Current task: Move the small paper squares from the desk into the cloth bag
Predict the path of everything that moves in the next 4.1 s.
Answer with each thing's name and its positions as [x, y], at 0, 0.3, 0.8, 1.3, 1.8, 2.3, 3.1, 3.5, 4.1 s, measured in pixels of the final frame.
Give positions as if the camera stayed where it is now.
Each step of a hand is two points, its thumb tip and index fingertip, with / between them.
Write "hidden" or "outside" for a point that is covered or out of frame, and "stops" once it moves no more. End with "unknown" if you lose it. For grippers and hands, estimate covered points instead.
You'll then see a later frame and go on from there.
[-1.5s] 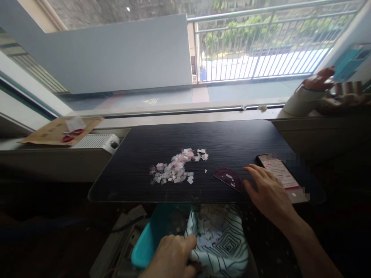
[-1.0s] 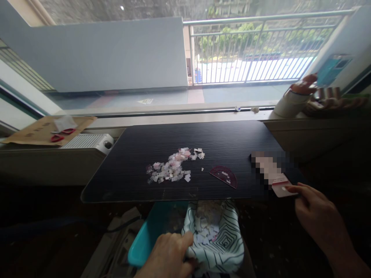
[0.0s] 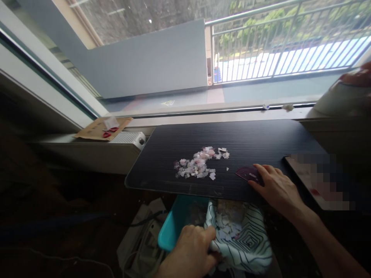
translucent pink protractor: [247, 174] [249, 173] [219, 176] [220, 197] [220, 170] [214, 173] [206, 175] [206, 176] [216, 176]
patterned cloth bag: [239, 236] [234, 235] [227, 235] [221, 232] [231, 239] [240, 241] [245, 244] stops
teal plastic basin: [183, 220] [179, 220] [174, 220] [169, 220] [177, 219] [187, 217] [191, 217] stops
left hand: [216, 256]/[211, 250] [213, 256]/[207, 249] [205, 258]/[201, 251] [199, 254]/[195, 249] [207, 258]/[203, 249] [216, 262]/[212, 246] [222, 267]/[217, 248] stops
right hand: [252, 179]/[254, 167] [251, 176]/[252, 165] [226, 177]/[221, 175] [227, 192]/[222, 193] [227, 171]/[221, 168] [221, 174]/[215, 171] [213, 176]/[208, 174] [212, 176]/[206, 174] [220, 177]/[216, 174]

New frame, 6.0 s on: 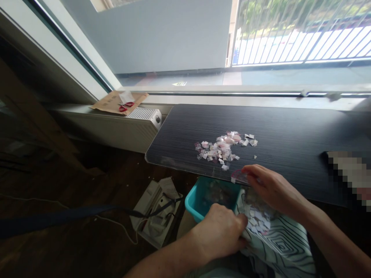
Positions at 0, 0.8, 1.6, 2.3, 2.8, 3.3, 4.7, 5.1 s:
translucent pink protractor: [239, 176] [234, 164] [236, 165] [235, 157] [240, 164] [237, 158] [251, 160] [241, 165]
patterned cloth bag: [272, 232] [275, 232] [273, 231] [272, 230] [261, 224] [260, 225] [248, 215] [275, 231]
teal plastic basin: [211, 197] [212, 197] [212, 196] [210, 197] [204, 197] [203, 197] [194, 193] [215, 197]
left hand: [247, 243]/[239, 227] [248, 245]/[239, 229] [246, 244]/[239, 228] [245, 243]/[238, 228] [236, 240]/[231, 226] [234, 239]/[228, 224] [225, 226]/[220, 218] [248, 239]/[241, 226]
right hand: [247, 177]/[240, 175] [246, 165]/[239, 162] [245, 165]/[238, 163] [241, 158]/[235, 156] [250, 162]/[243, 160] [245, 159]/[238, 156] [261, 163]/[253, 160] [252, 164]/[244, 160]

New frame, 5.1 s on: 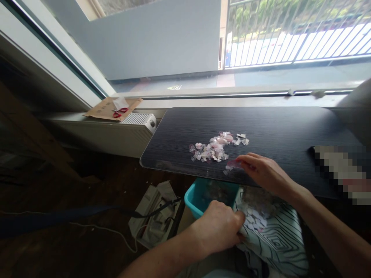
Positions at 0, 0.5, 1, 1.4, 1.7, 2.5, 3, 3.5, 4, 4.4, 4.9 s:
translucent pink protractor: [234, 164] [233, 169] [232, 154] [233, 157] [233, 155] [235, 164] [258, 177] [234, 151] [232, 173] [227, 176] [231, 176]
patterned cloth bag: [268, 227] [276, 233] [264, 224] [256, 221] [258, 220] [262, 222] [253, 216] [266, 222] [273, 227] stops
teal plastic basin: [210, 197] [215, 196] [207, 195] [201, 195] [202, 194] [205, 196] [199, 193] [209, 193] stops
left hand: [243, 237]/[236, 224] [250, 237]/[242, 223] [240, 233]/[232, 220] [232, 230]/[226, 218] [234, 231]/[228, 218] [237, 232]/[230, 219] [228, 223]/[224, 214] [242, 228]/[234, 216] [247, 228]/[240, 216] stops
right hand: [244, 163]/[236, 160] [242, 172]/[233, 168] [242, 157]/[234, 153] [243, 158]/[235, 156] [242, 157]/[233, 154] [248, 163]/[239, 160] [269, 178]/[259, 177] [244, 154]/[236, 151] [243, 172]/[235, 169] [238, 175]/[231, 172] [240, 177]/[233, 175]

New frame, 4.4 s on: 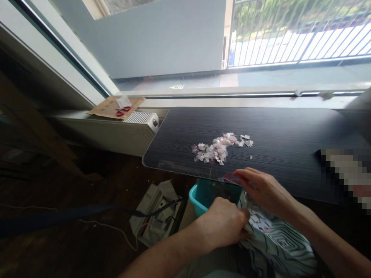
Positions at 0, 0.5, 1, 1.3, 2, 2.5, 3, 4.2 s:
translucent pink protractor: [230, 178] [234, 178] [231, 155] [224, 145] [247, 151] [250, 163] [240, 162] [239, 171]
patterned cloth bag: [277, 236] [276, 234] [266, 226] [253, 222] [253, 223] [269, 237] [277, 235] [278, 236]
teal plastic basin: [214, 195] [213, 195] [207, 196] [199, 195] [198, 197] [206, 201] [214, 199] [214, 199]
left hand: [249, 233]/[241, 220] [248, 233]/[240, 220] [241, 234]/[232, 220] [230, 232]/[223, 220] [228, 233]/[223, 223] [240, 248]/[233, 232] [249, 246]/[241, 230] [250, 243]/[242, 229]
right hand: [242, 177]/[234, 174] [244, 180]/[236, 177] [239, 157]/[232, 153] [235, 147]/[229, 145] [252, 154]/[247, 152] [259, 163]/[251, 160] [250, 163]/[242, 160] [247, 169]/[239, 166]

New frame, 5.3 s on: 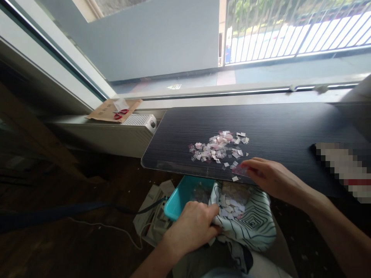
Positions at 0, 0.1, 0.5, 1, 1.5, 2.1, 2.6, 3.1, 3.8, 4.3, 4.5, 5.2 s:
translucent pink protractor: [239, 170] [241, 176] [251, 160] [237, 165] [227, 174] [247, 153] [251, 159] [241, 155] [255, 154] [272, 165] [271, 168] [254, 163]
patterned cloth bag: [243, 216] [242, 216] [245, 217] [259, 224] [274, 231] [266, 224] stops
teal plastic basin: [188, 196] [187, 196] [190, 195] [203, 196] [214, 195] [208, 195] stops
small white paper square: hidden hidden hidden hidden hidden hidden [241, 161] [241, 161] [241, 161] [267, 166] [265, 171] [269, 174]
left hand: [217, 227]/[213, 222] [216, 227]/[212, 222] [218, 229]/[215, 223] [233, 234]/[227, 223] [247, 236]/[240, 222] [239, 232]/[234, 222] [237, 231]/[232, 221] [237, 231]/[231, 220] [236, 231]/[232, 221] stops
right hand: [251, 171]/[242, 169] [252, 175]/[242, 175] [259, 162]/[251, 159] [248, 164]/[239, 161] [238, 172]/[229, 170] [256, 155]/[250, 151] [258, 159]/[250, 156] [252, 156]/[245, 154] [264, 156]/[258, 153] [281, 168]/[274, 165] [281, 167]/[273, 165] [267, 164]/[258, 163]

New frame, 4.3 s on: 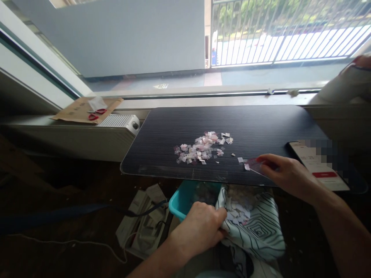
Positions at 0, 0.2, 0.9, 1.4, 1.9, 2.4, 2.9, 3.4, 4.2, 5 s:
translucent pink protractor: [253, 164] [253, 167] [238, 163] [243, 156] [241, 156] [246, 157] [252, 158] [254, 169] [246, 154] [248, 163]
patterned cloth bag: [250, 221] [249, 221] [249, 221] [250, 222] [250, 221] [250, 222] [252, 223] [259, 225] [260, 225] [271, 230]
teal plastic basin: [194, 198] [193, 199] [193, 199] [194, 199] [194, 198] [194, 198] [195, 199] [200, 199] [200, 200] [212, 198]
small white paper square: [247, 167] [246, 172] [248, 174] [248, 174] [248, 174] [248, 174] [248, 174] [248, 174] hidden hidden
left hand: [223, 231]/[219, 224] [222, 232]/[218, 225] [223, 233]/[219, 225] [224, 234]/[219, 226] [224, 233]/[219, 225] [224, 233]/[219, 225] [225, 233]/[221, 226] [230, 235]/[226, 227] [231, 236]/[226, 226] [246, 236]/[238, 225]
right hand: [262, 167]/[255, 164] [261, 166]/[255, 164] [249, 164]/[241, 163] [250, 155]/[244, 154] [248, 156]/[242, 155] [252, 158]/[245, 156] [261, 157]/[255, 156] [264, 170]/[257, 170] [255, 154]/[246, 151] [253, 168]/[246, 163]

